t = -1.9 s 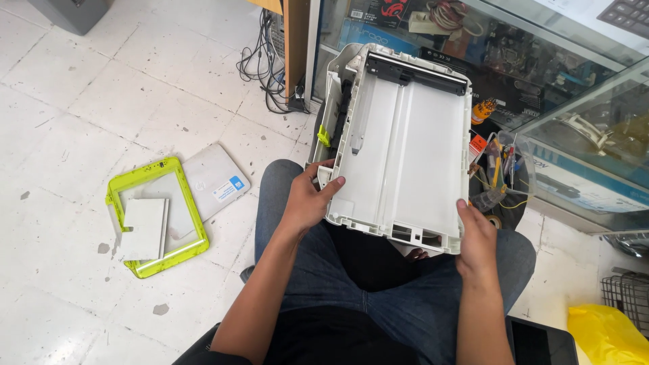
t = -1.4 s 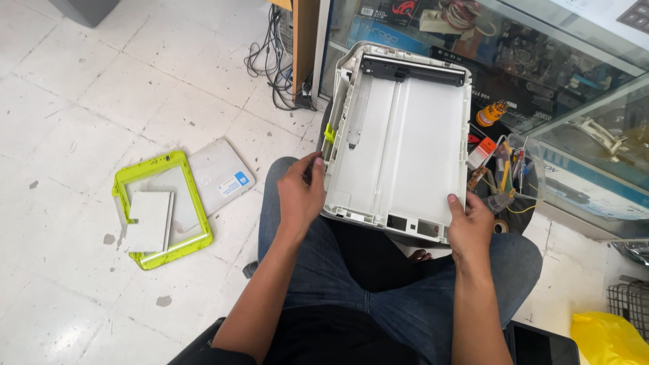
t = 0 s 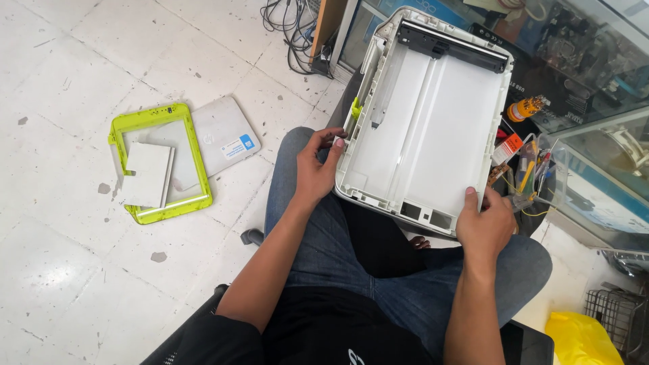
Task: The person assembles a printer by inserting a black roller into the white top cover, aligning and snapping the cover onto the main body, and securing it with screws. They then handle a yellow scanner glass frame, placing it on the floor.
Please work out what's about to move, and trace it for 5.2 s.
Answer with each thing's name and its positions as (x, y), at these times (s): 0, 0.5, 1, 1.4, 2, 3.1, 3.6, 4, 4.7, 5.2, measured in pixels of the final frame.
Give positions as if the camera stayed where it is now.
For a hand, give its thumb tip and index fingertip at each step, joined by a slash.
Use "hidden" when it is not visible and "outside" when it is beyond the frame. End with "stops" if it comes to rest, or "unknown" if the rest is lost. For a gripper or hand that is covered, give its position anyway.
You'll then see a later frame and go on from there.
left hand: (342, 140)/(342, 130) (341, 139)/(341, 129) (354, 140)/(344, 133) (361, 142)/(345, 126) (367, 135)/(348, 116) (370, 125)/(345, 114) (364, 163)/(336, 152) (353, 109)/(358, 101) (358, 111)/(357, 100) (369, 97)/(354, 84)
right hand: (472, 191)/(483, 190) (462, 188)/(489, 180) (470, 187)/(467, 183) (481, 178)/(467, 177) (470, 178)/(461, 176) (482, 152)/(480, 155) (480, 141)/(473, 145) (464, 154)/(483, 150) (466, 156)/(480, 151) (466, 153)/(478, 149)

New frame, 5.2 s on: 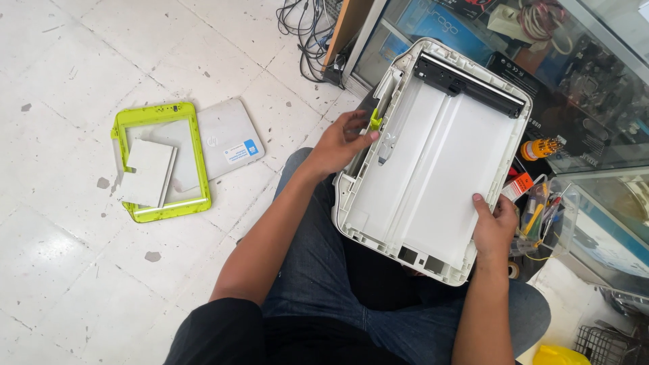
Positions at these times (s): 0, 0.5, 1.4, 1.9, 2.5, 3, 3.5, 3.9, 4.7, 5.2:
left hand: (380, 133)/(366, 114) (380, 145)/(367, 115) (357, 210)/(336, 186) (358, 211)/(343, 189) (359, 195)/(334, 176) (364, 195)/(337, 179) (361, 196)/(337, 180) (355, 197)/(336, 183) (359, 200)/(337, 180) (362, 198)/(337, 175)
right hand: (474, 194)/(487, 190) (467, 192)/(478, 187) (446, 256)/(454, 244) (443, 256)/(454, 246) (453, 257)/(457, 245) (451, 258)/(453, 246) (451, 256)/(458, 243) (449, 258)/(458, 245) (468, 241)/(468, 232) (466, 242)/(464, 232)

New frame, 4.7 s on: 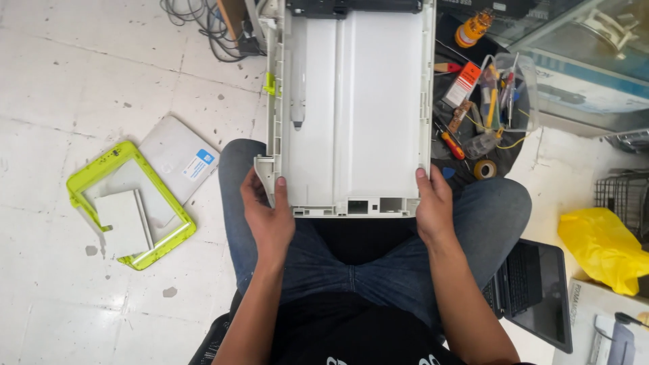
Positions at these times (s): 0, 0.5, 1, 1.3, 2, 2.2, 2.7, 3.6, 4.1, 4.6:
white printer top cover with black scanner bar: (351, 99) (351, 98) (351, 102) (348, 102) (352, 103) (356, 103) (352, 100) (353, 105) (354, 103) (336, 106)
small metal screw: hidden hidden hidden hidden hidden hidden hidden hidden (429, 113) (262, 184)
right hand: (418, 168)/(417, 157) (417, 169)/(415, 158) (417, 173)/(418, 149) (415, 175)/(411, 158) (413, 165)/(415, 151) (412, 163)/(416, 151) (489, 156)/(494, 150) (442, 147)/(441, 139) (433, 114)/(438, 113) (269, 181)/(257, 183)

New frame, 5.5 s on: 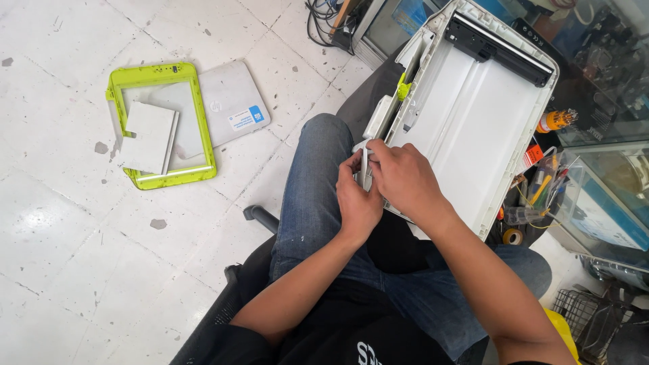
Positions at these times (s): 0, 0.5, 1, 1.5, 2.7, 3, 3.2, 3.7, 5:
white printer top cover with black scanner bar: (464, 124) (465, 124) (465, 123) (470, 124) (484, 135) (482, 135) (475, 138) (479, 140) (473, 130)
black-handled screwdriver: hidden hidden hidden hidden (503, 167) (494, 170) (491, 168) (596, 193) (444, 145)
left hand: (379, 171)/(360, 156) (379, 169)/(359, 155) (380, 169)/(359, 154) (380, 173)/(361, 153) (395, 171)/(368, 154) (394, 171)/(366, 155) (385, 169)/(357, 151) stops
right hand: (373, 163)/(372, 157) (374, 164)/(367, 148) (377, 163)/(375, 143) (373, 160)/(365, 145) (499, 174)/(504, 173) (483, 179)/(492, 175) (481, 176)/(488, 174) (610, 217)/(624, 204) (446, 156)/(475, 129)

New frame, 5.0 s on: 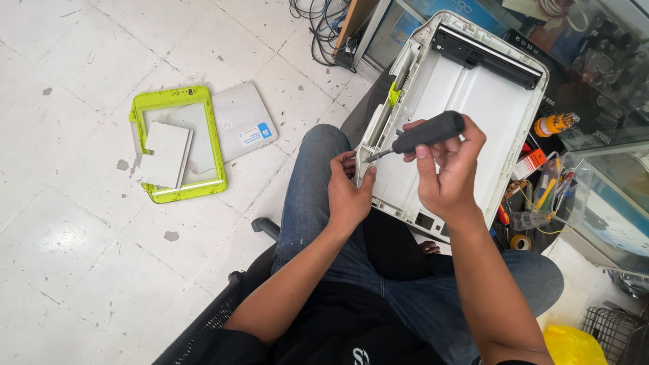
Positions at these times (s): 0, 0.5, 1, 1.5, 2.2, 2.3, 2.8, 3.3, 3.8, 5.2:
white printer top cover with black scanner bar: (456, 127) (455, 132) (454, 134) (455, 135) (455, 136) (456, 137) (456, 137) (458, 137) (470, 144) (455, 136)
black-handled screwdriver: (419, 136) (405, 143) (406, 138) (400, 148) (403, 144) (402, 141) (411, 138) (399, 145) (400, 138) (398, 151)
left hand: (372, 171)/(352, 156) (373, 172)/(355, 150) (372, 172)/(355, 149) (372, 173)/(355, 149) (374, 172)/(356, 149) (373, 172)/(355, 149) (373, 172)/(356, 149) (375, 173)/(356, 149) (423, 170)/(407, 119) (371, 176)/(368, 139)
right hand: (422, 147)/(446, 118) (373, 159)/(374, 142) (372, 155)/(373, 147) (366, 160)/(365, 152) (368, 159)/(376, 150) (368, 157)/(370, 147) (370, 158)/(372, 145) (364, 158)/(371, 148) (369, 154)/(371, 151) (401, 161)/(399, 128)

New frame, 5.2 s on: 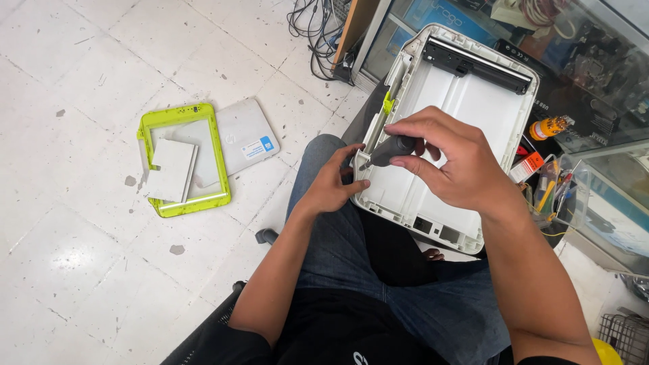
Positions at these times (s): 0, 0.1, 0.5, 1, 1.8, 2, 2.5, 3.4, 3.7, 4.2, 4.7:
white printer top cover with black scanner bar: (447, 139) (448, 139) (447, 138) (451, 139) (434, 134) stops
black-handled screwdriver: (388, 151) (387, 155) (392, 149) (443, 144) outside outside outside outside stops
left hand: (368, 180)/(364, 145) (367, 182)/(363, 146) (370, 183)/(361, 145) (372, 170)/(367, 159) (518, 199)/(515, 190) (485, 179)/(495, 171) (486, 162)/(484, 161) (495, 200)/(501, 183) (493, 188)/(497, 175) (495, 170)/(496, 166) (500, 168)/(499, 165)
right hand: (392, 161)/(388, 129) (385, 170)/(389, 134) (377, 164)/(383, 123) (434, 150)/(443, 116) outside outside outside outside stops

